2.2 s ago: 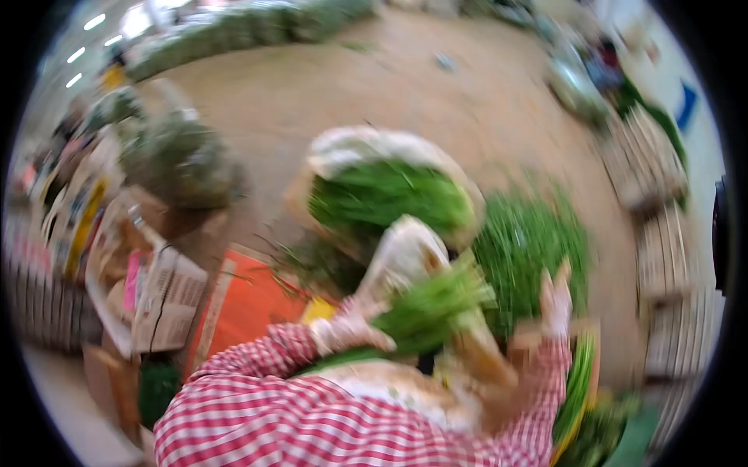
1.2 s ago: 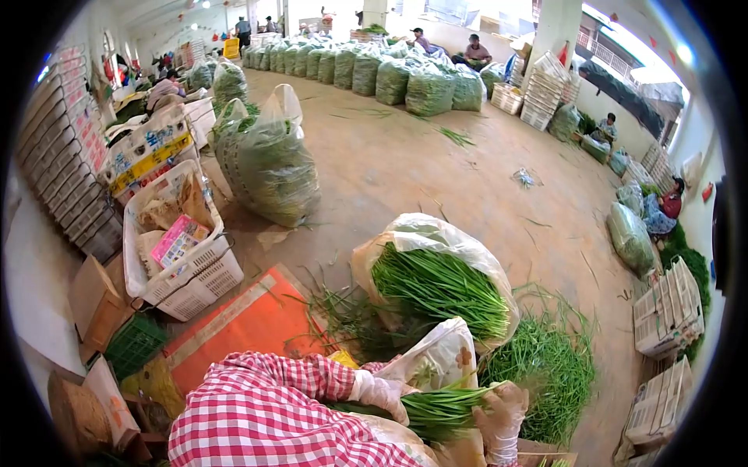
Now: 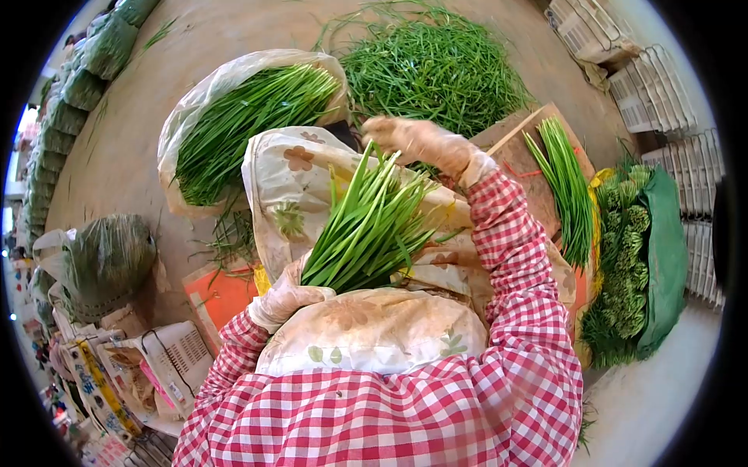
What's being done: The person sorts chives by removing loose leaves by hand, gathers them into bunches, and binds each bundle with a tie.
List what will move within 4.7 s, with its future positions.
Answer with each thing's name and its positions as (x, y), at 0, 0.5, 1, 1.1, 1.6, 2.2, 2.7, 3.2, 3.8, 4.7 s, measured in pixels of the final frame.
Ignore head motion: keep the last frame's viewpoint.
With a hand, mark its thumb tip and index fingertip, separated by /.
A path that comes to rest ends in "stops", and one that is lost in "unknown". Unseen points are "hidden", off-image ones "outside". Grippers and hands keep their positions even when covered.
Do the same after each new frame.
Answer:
bunch of green chives: (362, 231) (348, 228) (351, 231) (350, 227) (352, 227) (336, 222) (333, 223) (337, 222) (327, 225) (310, 221)
left hand: (332, 298)/(339, 246) (299, 267)/(321, 252) (317, 279)/(325, 243) (316, 280)/(324, 246) (331, 280)/(341, 253) (297, 253)/(321, 248) (287, 254)/(312, 250) (291, 253)/(316, 251) (272, 251)/(295, 243) (254, 257)/(283, 241)
right hand: (388, 139)/(376, 131) (453, 93)/(458, 74) (383, 195)/(369, 161) (373, 191)/(358, 159) (353, 149)/(357, 147) (399, 144)/(397, 141) (436, 99)/(433, 91) (373, 167)/(358, 150) (464, 107)/(436, 102) (463, 94)/(462, 92)

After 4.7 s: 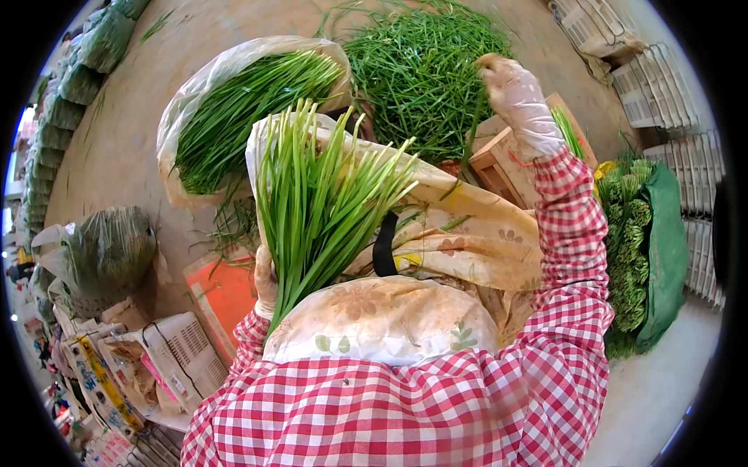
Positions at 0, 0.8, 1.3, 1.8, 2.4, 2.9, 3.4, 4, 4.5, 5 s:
bunch of green chives: (316, 208) (396, 98) (467, 127) (404, 167) (406, 162) (453, 175) (449, 213) (430, 186) outside outside
left hand: (258, 246)/(287, 229) (400, 216)/(371, 123) (353, 188)/(373, 192) (322, 123)/(394, 102) (364, 105)/(399, 54) (449, 106)/(470, 65) (415, 111)/(449, 101) (361, 44)/(369, 43) unknown
right hand: (474, 81)/(473, 79) (386, 110)/(358, 100) (477, 135)/(453, 159) (427, 191)/(381, 193) (421, 140)/(419, 164) (344, 50)/(380, 54) (368, 94)/(373, 76) (417, 129)/(425, 129) (483, 103)/(500, 73) (490, 3)/outside

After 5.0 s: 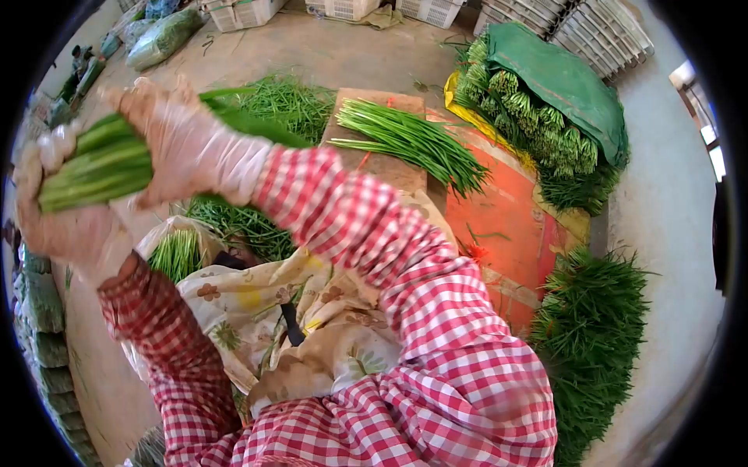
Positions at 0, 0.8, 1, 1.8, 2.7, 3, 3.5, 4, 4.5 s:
bunch of green chives: (134, 158) (390, 131) (380, 128) stops
left hand: (36, 170)/(43, 152) (221, 120)/(238, 120) (236, 136)/(247, 139) (151, 335)/(158, 336) (177, 256)/(161, 251) (171, 255)/(162, 254) stops
right hand: (138, 196)/(123, 88) (372, 151)/(383, 97) (381, 161)/(381, 102) (379, 152)/(371, 101) (191, 235)/(194, 227) (196, 264)/(206, 267) (193, 261)/(203, 274) (188, 250)/(188, 245) (170, 247)/(186, 237)

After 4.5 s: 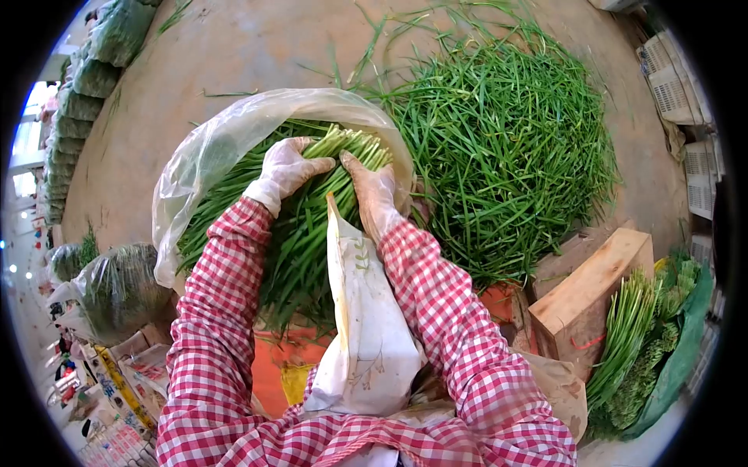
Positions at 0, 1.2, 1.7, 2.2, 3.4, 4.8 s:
bunch of green chives: (321, 193) (336, 204) (366, 204) (329, 254) (504, 166) (365, 454)
left hand: (329, 165)/(323, 153) (296, 153)/(271, 111) (349, 219)/(352, 185) (344, 206)/(366, 176) (325, 253)/(349, 240) outside/(352, 451)
right hand: (340, 159)/(371, 152) (371, 186)/(384, 156) (368, 200)/(378, 178) (329, 259)/(337, 234) (653, 145)/(658, 121) (561, 413)/(545, 408)

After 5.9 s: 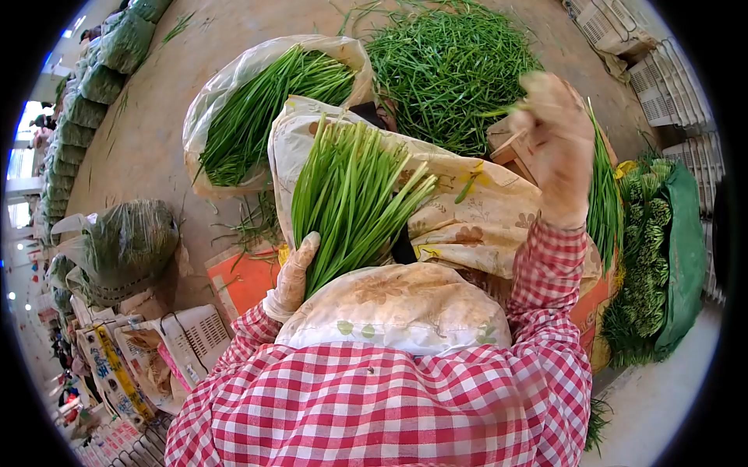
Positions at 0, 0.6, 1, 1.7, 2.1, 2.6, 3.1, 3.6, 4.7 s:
bunch of green chives: (348, 204) (353, 215) (374, 212) (336, 210) (345, 208) (341, 214) (372, 199) (360, 213) (403, 174)
left hand: (313, 238)/(339, 226) (336, 256)/(335, 233) (351, 267)/(347, 231) (295, 243)/(316, 233) (312, 248)/(322, 231) (321, 251)/(327, 231) (354, 253)/(350, 214) (347, 252)/(323, 205) (374, 250)/(360, 180)
right hand: (533, 98)/(522, 79) (340, 165)/(343, 139) (397, 131)/(395, 130) (468, 98)/(463, 99) (403, 126)/(407, 108) (345, 179)/(354, 118) (380, 158)/(378, 146) (393, 148)/(391, 146) (393, 115)/(349, 113)

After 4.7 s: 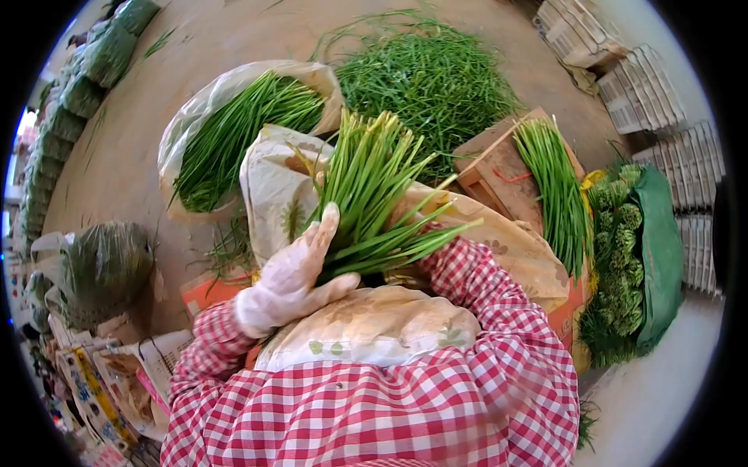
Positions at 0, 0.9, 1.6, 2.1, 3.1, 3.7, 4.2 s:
bunch of green chives: (368, 204) (312, 227) (326, 226) (330, 234) (342, 237) (329, 227) (316, 220)
left hand: (343, 276)/(328, 211) (284, 284)/(295, 253) (300, 297)/(306, 266) (306, 302)/(315, 269) (327, 290)/(329, 265) (314, 280)/(309, 256) (303, 282)/(298, 258)
right hand: (359, 147)/(318, 145) (351, 183)/(365, 155) (408, 127)/(399, 124) (339, 200)/(324, 154) (349, 188)/(348, 175) (441, 106)/(440, 102) (384, 215)/(379, 191)

